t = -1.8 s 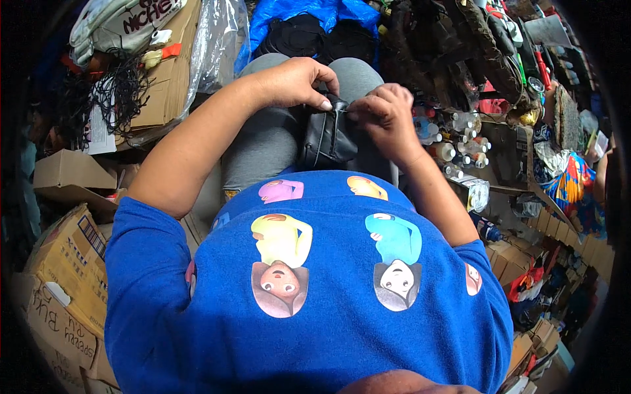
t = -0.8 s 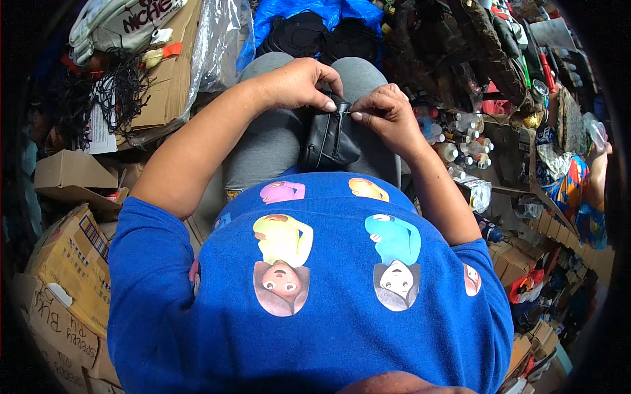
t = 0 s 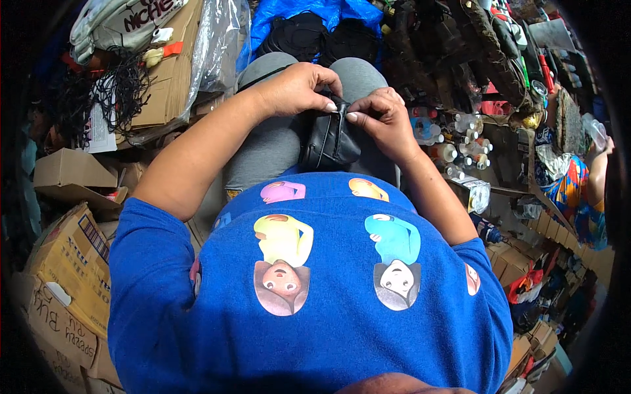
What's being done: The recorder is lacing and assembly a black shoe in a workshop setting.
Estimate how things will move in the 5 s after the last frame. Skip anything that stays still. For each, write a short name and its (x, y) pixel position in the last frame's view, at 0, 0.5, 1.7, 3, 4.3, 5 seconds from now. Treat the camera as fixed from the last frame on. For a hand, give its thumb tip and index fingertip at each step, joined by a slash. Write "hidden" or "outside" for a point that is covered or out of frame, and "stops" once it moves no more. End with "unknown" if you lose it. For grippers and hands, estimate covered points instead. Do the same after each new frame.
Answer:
left hand: (333, 111)/(339, 100) (303, 101)/(322, 97) (311, 106)/(327, 102) (323, 106)/(325, 99) (303, 67)/(302, 69) (333, 92)/(337, 82)
right hand: (349, 120)/(351, 113) (372, 127)/(357, 114) (359, 122)/(349, 111) (365, 118)/(362, 112) (408, 83)/(400, 83) (379, 105)/(375, 94)

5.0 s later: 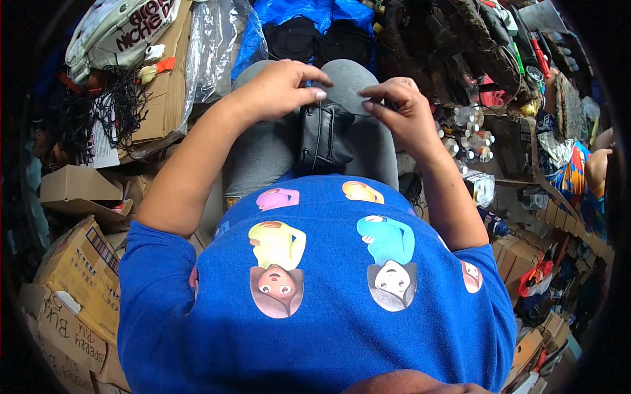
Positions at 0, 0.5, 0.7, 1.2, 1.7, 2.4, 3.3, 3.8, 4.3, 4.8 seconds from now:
left hand: (322, 95)/(327, 85) (321, 103)/(323, 100) (321, 104)/(324, 100) (317, 106)/(323, 99) (320, 119)/(327, 111) (309, 101)/(326, 85) (311, 114)/(319, 108) (295, 119)/(310, 110) (299, 113)/(315, 107) (301, 114)/(316, 108)
right hand: (369, 104)/(364, 94) (362, 116)/(357, 108) (361, 117)/(357, 109) (354, 113)/(349, 107) (351, 123)/(353, 116) (355, 131)/(348, 120) (356, 120)/(343, 114) (355, 122)/(344, 113) (352, 123)/(347, 112) (346, 122)/(343, 111)

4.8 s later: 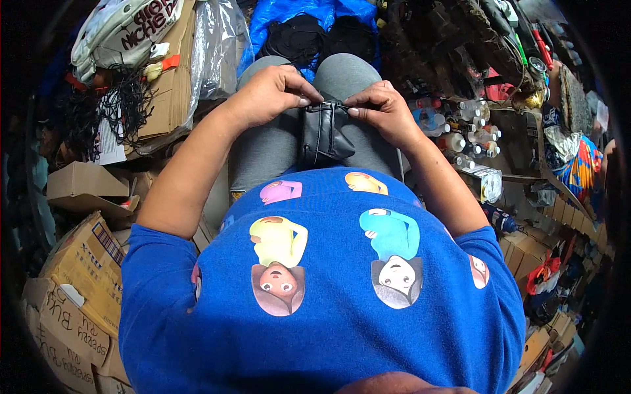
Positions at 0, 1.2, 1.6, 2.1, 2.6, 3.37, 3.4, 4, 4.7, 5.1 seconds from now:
needle with black thread: hidden (324, 103) (322, 103) (324, 100) (348, 104) (376, 95) (377, 90) (378, 59) (388, 59) (383, 57)
needle with black thread: hidden hidden hidden (338, 101) (320, 101) (297, 99) (306, 95) hidden hidden hidden
left hand: (306, 107)/(320, 101) (309, 106)/(311, 97) (306, 104)/(299, 98) (316, 105)/(310, 100) (307, 104)/(304, 99) (280, 103)/(286, 99) (284, 101)/(288, 97) (300, 54)/(298, 68) (342, 77)/(344, 71) (358, 78)/(358, 72)
right hand: (350, 115)/(347, 105) (346, 111)/(350, 102) (350, 113)/(355, 107) (339, 109)/(347, 104) (356, 111)/(364, 110) (386, 102)/(385, 100) (386, 98)/(386, 96) (382, 58)/(383, 80) (397, 60)/(393, 58) (394, 56)/(391, 57)

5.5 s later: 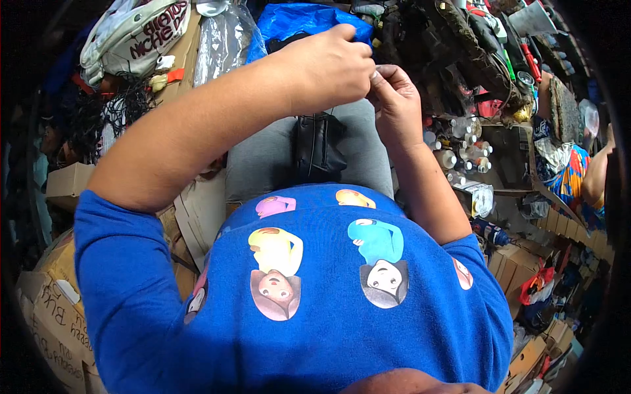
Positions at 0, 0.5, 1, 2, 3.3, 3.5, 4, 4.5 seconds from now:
needle with black thread: (368, 79) (361, 81) (360, 80) (358, 78) (334, 139) (334, 140) (333, 139) hidden
left hand: (340, 84)/(342, 83) (331, 86)/(329, 77) (359, 108)/(363, 112) (344, 87)/(343, 74) (294, 111)/(307, 107) (292, 111)/(305, 108) (291, 110)/(302, 109) (318, 108)/(324, 111)
right hand: (372, 72)/(369, 74) (375, 72)/(369, 75) (368, 78)/(361, 80) (372, 70)/(361, 67) (341, 141)/(343, 137) (340, 140)/(344, 136) (340, 139)/(343, 135) (359, 123)/(351, 113)

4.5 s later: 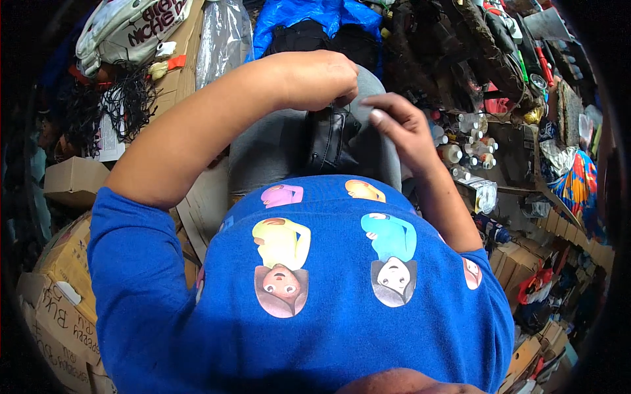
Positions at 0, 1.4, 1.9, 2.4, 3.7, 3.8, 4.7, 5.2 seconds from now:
needle with black thread: hidden (323, 106) hidden hidden (335, 113) (330, 115) hidden hidden
needle with black thread: hidden hidden hidden hidden (384, 94) (384, 93) (385, 81) hidden
left hand: (329, 99)/(335, 102) (305, 99)/(308, 92) (322, 115)/(317, 108) (299, 134)/(289, 133) (312, 107)/(318, 102) (308, 106)/(314, 101) (328, 113)/(332, 114) (324, 105)/(337, 94)
right hand: (372, 117)/(363, 105) (360, 137)/(360, 125) (355, 133)/(358, 127) (365, 140)/(363, 131) (396, 86)/(388, 92) (394, 87)/(386, 91) (394, 87)/(382, 87) (368, 147)/(372, 129)

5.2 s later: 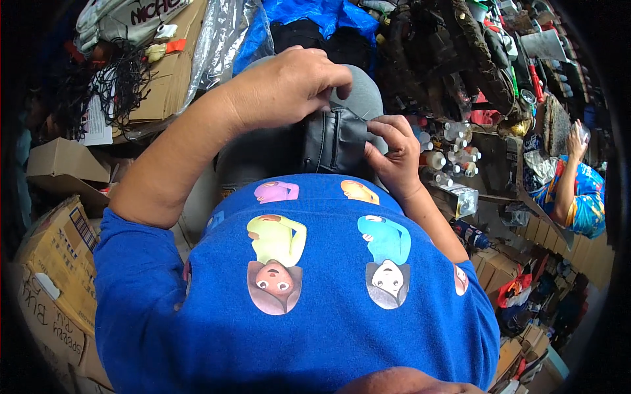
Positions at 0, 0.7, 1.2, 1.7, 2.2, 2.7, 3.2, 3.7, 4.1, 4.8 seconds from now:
black leather shoe upper: (334, 142) (337, 129) (331, 129) (347, 144) (347, 144) (348, 149) (337, 140) (342, 130) (332, 126) (332, 126)
needle with black thread: hidden hidden (353, 116) (393, 129) (399, 108) (405, 87) (387, 88) (391, 86) (371, 59) (396, 62)
needle with black thread: hidden hidden hidden hidden hidden (406, 93) (390, 91) (389, 84) (376, 62) (396, 64)
blue-handled scissors: hidden hidden hidden hidden hidden hidden hidden hidden (453, 119) (393, 132)
left hand: (324, 102)/(338, 92) (332, 142)/(339, 90) (326, 141)/(325, 97) (353, 138)/(331, 124) (377, 75)/(366, 79) (356, 125)/(352, 115) (364, 110)/(357, 103) (369, 100)/(365, 91) (364, 76)/(357, 73) (377, 77)/(373, 72)
right hand: (361, 147)/(366, 130) (354, 133)/(349, 117) (367, 148)/(361, 141) (388, 131)/(381, 127) (401, 116)/(388, 117) (394, 95)/(383, 98) (410, 87)/(394, 80) (441, 96)/(450, 103) (449, 123)/(449, 123) (396, 174)/(396, 131)

